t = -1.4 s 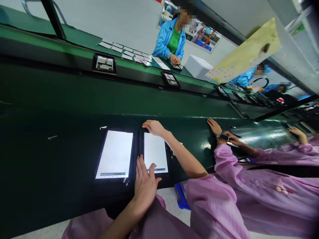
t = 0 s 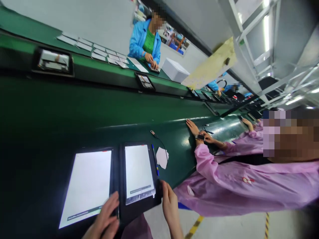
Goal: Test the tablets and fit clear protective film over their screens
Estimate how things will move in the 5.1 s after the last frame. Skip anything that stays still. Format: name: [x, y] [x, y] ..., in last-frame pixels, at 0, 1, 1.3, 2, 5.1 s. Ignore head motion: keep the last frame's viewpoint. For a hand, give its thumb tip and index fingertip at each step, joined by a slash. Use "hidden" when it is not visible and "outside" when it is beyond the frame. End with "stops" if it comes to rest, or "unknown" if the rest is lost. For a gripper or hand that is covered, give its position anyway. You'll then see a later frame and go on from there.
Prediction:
black tablet: [139, 174] [188, 156] [190, 158] [190, 158] hidden
black tablet with white screen: [89, 186] [86, 189] [104, 187] [114, 185] [114, 175]
black adapter cable with silver USB drive: outside outside outside outside [57, 158]
right hand: [165, 185]/[159, 183] [202, 166]/[198, 165] [204, 162]/[201, 162] [102, 147]/[106, 150] [113, 152]/[112, 153]

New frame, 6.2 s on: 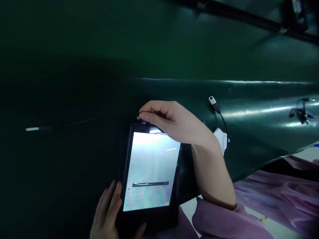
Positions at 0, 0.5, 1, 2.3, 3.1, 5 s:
black tablet with white screen: [151, 171] [155, 190] [149, 173] [150, 177] [153, 175] [154, 176]
clear protective film: hidden hidden hidden [151, 175] [170, 126] hidden
black adapter cable with silver USB drive: [44, 128] [56, 128] [41, 130] stops
left hand: [136, 212]/[119, 191] [121, 212]/[129, 184] [126, 176]/[132, 158] [146, 118]/[135, 138] [141, 123]/[138, 135] [139, 122]/[136, 136]
right hand: [141, 115]/[138, 122] [146, 111]/[144, 120] [186, 144]/[177, 137] [176, 222]/[167, 216] [224, 120]/[219, 124] unknown

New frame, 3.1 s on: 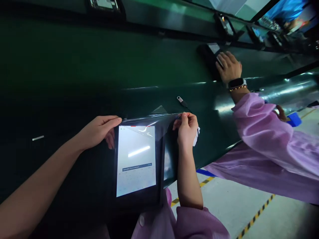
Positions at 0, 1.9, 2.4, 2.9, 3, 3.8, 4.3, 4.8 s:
black tablet with white screen: [137, 160] [137, 160] [131, 172] [131, 172] [131, 171] [130, 170] [137, 169] [134, 177]
clear protective film: [150, 123] hidden [137, 105] hidden hidden hidden [129, 164] [145, 114]
left hand: [123, 121]/[122, 132] [121, 121]/[120, 132] [120, 119]/[116, 131] [120, 121]/[113, 131] [119, 121]/[114, 131] [120, 121]/[113, 130] [119, 121]/[112, 130] [118, 123]/[116, 133]

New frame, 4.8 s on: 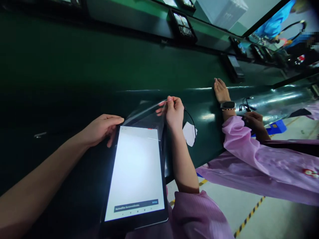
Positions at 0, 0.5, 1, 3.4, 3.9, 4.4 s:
black tablet with white screen: [137, 173] [129, 176] [125, 179] [127, 182] [127, 177] hidden
clear protective film: [147, 115] [145, 119] [147, 123] hidden [147, 125] [146, 122]
left hand: [123, 121]/[121, 131] [123, 124]/[122, 133] [125, 125]/[123, 135] [127, 122]/[127, 127] [126, 122]/[124, 129] unknown

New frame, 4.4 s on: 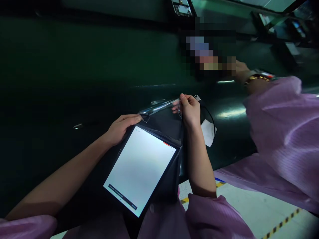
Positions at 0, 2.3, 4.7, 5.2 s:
black tablet with white screen: hidden [138, 171] [188, 196] hidden
clear protective film: [160, 118] [160, 114] [174, 128] [177, 129]
right hand: [182, 93]/[182, 100] [178, 90]/[180, 98] [192, 112]/[195, 121] [199, 109]/[200, 120]

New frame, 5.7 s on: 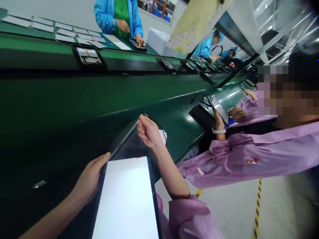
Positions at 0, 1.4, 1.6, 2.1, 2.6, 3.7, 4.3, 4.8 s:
black tablet with white screen: hidden [110, 183] [110, 182] [112, 180] [116, 183] [120, 169] stops
clear protective film: [127, 141] [121, 132] [122, 133] [123, 133] [122, 127] [128, 150] [128, 126] [132, 113]
right hand: [139, 113]/[142, 121] [132, 106]/[136, 113] [133, 106]/[136, 112] [135, 106]/[138, 112] [136, 109]/[139, 115] [152, 140]/[152, 143] [146, 111]/[143, 116] [151, 98]/[147, 102]

